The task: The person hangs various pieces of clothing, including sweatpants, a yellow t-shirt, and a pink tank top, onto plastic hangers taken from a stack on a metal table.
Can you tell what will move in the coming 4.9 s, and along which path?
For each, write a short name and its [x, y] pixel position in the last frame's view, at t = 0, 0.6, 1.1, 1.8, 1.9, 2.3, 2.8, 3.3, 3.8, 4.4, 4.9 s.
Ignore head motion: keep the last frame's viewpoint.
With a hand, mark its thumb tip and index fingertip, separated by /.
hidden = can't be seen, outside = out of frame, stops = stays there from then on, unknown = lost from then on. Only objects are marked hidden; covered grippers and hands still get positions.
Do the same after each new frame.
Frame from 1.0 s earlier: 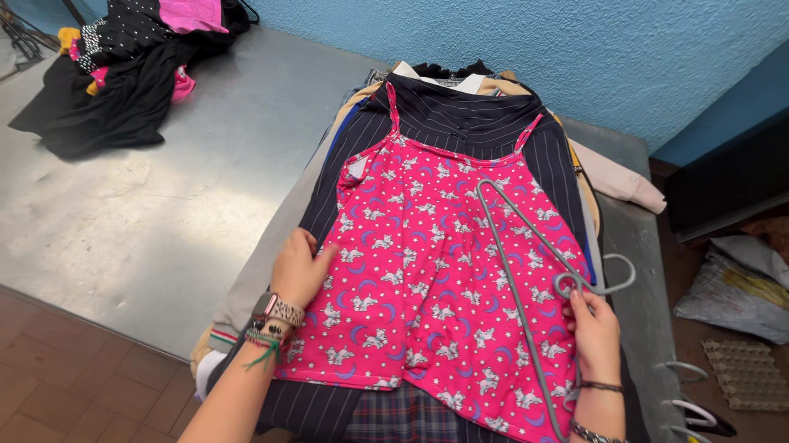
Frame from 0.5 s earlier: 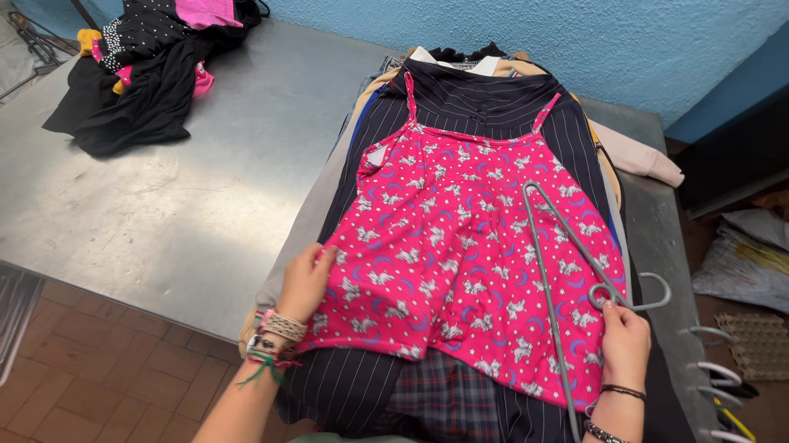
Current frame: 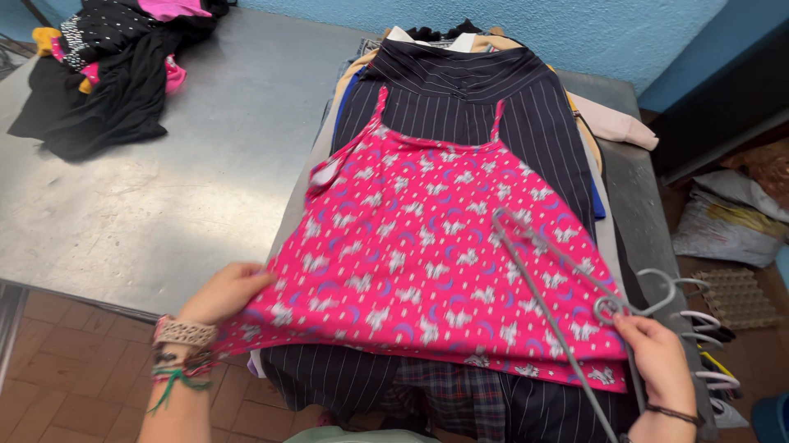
pink unicorn-print tank top: [432, 252] [432, 277] [432, 277] [426, 269] [423, 269] [431, 273] [417, 265] [429, 242] [434, 243] [435, 237] [429, 225]
gray plastic hanger: [582, 314] [586, 284] [476, 229] [462, 235] [460, 235] [456, 237] [461, 239] [498, 151] [491, 142] [489, 124] [464, 113]
left hand: [275, 269]/[265, 287] [310, 251]/[292, 254] [318, 218]/[310, 215] [359, 204]/[349, 192] [357, 203]/[348, 192] [353, 202]/[345, 194] [357, 189]/[353, 180] [369, 140]/[364, 137] [376, 126]/[370, 125] [379, 93]/[371, 96] [389, 85]/[393, 88]
right hand: [617, 318]/[614, 319] [618, 283]/[611, 285] [510, 230]/[504, 207] [524, 228]/[517, 229] [520, 212]/[507, 224] [563, 206]/[572, 187] [482, 230]/[486, 231] [524, 137]/[518, 136] [518, 125]/[512, 129] [513, 106]/[506, 111] [483, 93]/[477, 99]

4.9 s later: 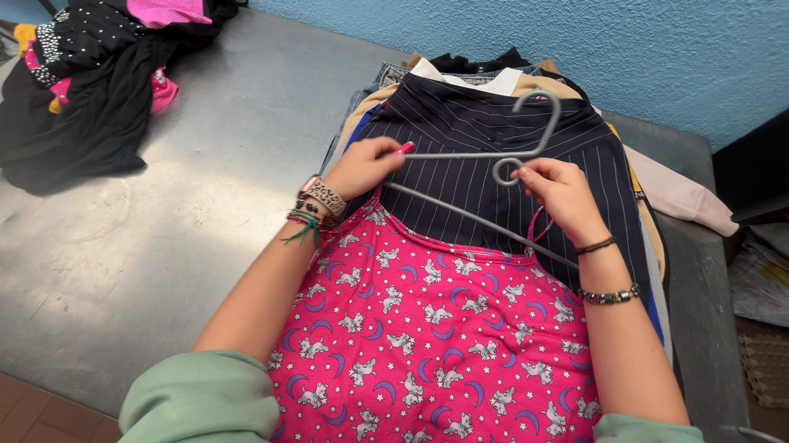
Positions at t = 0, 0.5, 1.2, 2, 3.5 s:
gray plastic hanger: [496, 191] [477, 197] [463, 144] [440, 160] [455, 194]
left hand: [402, 154]/[408, 154] [387, 159]/[383, 179] [357, 142]/[363, 156] [344, 159]/[350, 165] [366, 167]/[365, 182]
right hand: [523, 171]/[514, 176] [558, 194]/[553, 202] [529, 221]/[525, 223] [540, 235]/[538, 224] [554, 243]/[557, 239]

